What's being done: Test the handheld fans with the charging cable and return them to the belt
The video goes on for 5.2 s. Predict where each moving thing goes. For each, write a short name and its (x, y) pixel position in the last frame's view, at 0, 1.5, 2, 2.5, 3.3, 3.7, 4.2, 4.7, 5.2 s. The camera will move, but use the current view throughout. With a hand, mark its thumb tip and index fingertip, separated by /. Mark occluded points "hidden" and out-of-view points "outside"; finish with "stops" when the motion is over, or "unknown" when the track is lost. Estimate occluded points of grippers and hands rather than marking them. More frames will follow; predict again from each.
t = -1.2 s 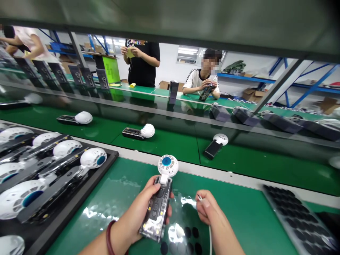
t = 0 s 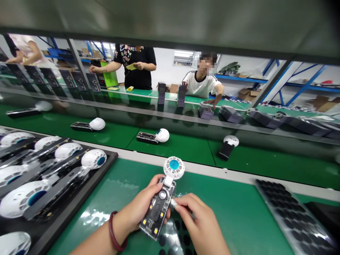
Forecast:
white and black handheld fan: (163, 198) (176, 142) (183, 145) stops
white and black handheld fan: (154, 137) (154, 137) (168, 159) (150, 187) (139, 201) (163, 213) (176, 224) (174, 230) (175, 232)
white charging cable: (174, 203) hidden hidden (188, 213) (191, 213) (198, 209) (188, 226) (186, 231) (180, 233)
left hand: (162, 181)/(169, 180) (175, 139)/(175, 137) (165, 147)/(180, 155) (136, 169)/(162, 202) (129, 180)/(147, 202) (164, 209)/(168, 204) (172, 218)/(173, 203) stops

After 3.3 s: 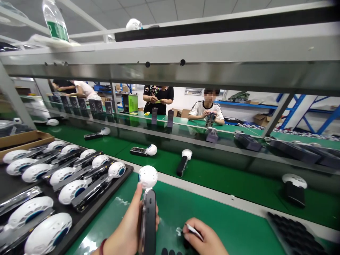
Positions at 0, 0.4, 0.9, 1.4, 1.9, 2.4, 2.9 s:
white and black handheld fan: (148, 209) (167, 225) (178, 238) (176, 243) (177, 246) (177, 250) (177, 251)
white charging cable: (193, 230) (198, 224) (188, 238) (186, 243) (181, 242) stops
left hand: (144, 185)/(156, 206) (168, 215)/(172, 214) (174, 227)/(177, 216) (176, 225)/(178, 216) (175, 226)/(178, 217) (171, 221)/(176, 216) (171, 221)/(175, 214)
right hand: (187, 235)/(185, 236) (188, 230)/(187, 225) (182, 237)/(178, 240) (184, 244)/(176, 243) (186, 244)/(173, 241) (187, 244)/(176, 239) (186, 245)/(175, 236)

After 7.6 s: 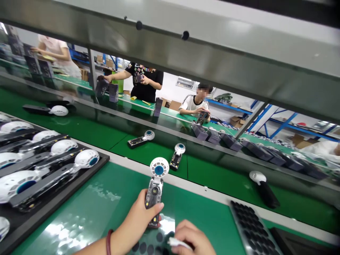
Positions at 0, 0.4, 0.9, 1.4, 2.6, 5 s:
white and black handheld fan: (156, 191) (161, 190) (161, 189) (160, 189) (162, 199) (186, 155)
white and black handheld fan: (141, 139) (141, 139) (141, 139) (141, 139) (141, 139) (204, 158)
white charging cable: (177, 243) (169, 195) (165, 196) (161, 199) (172, 217) hidden
left hand: (163, 202)/(155, 195) (164, 212)/(156, 189) (165, 213)/(156, 190) (165, 210)/(158, 192) (160, 197)/(163, 198) (202, 160)/(200, 158)
right hand: (173, 245)/(171, 244) (165, 198)/(161, 199) (164, 198)/(159, 200) (166, 201)/(159, 201) (177, 220)/(173, 232) unknown

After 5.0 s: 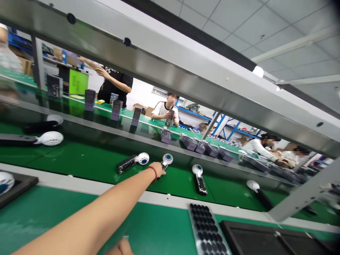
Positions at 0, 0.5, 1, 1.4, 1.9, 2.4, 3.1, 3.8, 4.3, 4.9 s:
white and black handheld fan: (165, 165) (143, 172) (100, 205) (122, 242) (124, 240) (122, 236) (123, 241) (124, 239) (125, 240) (124, 242)
white charging cable: hidden hidden outside (135, 243) (132, 245) (136, 242) (138, 239) (131, 246) (129, 249) (132, 243)
left hand: (167, 167)/(166, 165) (144, 177)/(145, 177) (107, 210)/(104, 211) outside/(120, 230) outside/(121, 230) outside/(120, 250) outside outside/(115, 217) outside/(116, 218) outside/(117, 219)

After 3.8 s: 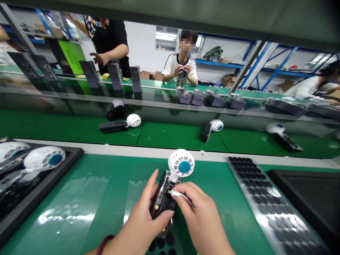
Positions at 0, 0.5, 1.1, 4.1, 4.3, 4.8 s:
white and black handheld fan: (170, 190) (171, 191) (171, 193) (138, 115) stops
white and black handheld fan: (121, 124) (121, 124) (121, 124) (185, 134) (168, 141) (160, 166)
left hand: (169, 208)/(154, 173) (169, 210)/(155, 174) (170, 208)/(157, 174) (190, 135)/(184, 139) (178, 138)/(174, 140) (163, 166)/(163, 170)

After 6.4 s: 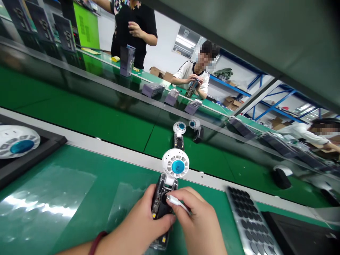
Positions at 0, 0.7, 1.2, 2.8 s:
white and black handheld fan: (167, 196) (170, 197) (163, 201) (163, 133)
white charging cable: (174, 200) (176, 203) (194, 212) hidden
left hand: (170, 214)/(167, 194) (171, 218)/(168, 196) (163, 193)/(168, 192) (164, 128)/(162, 128)
right hand: (174, 203)/(165, 202) (176, 202)/(172, 192) (193, 213)/(189, 224) (216, 186)/(213, 177)

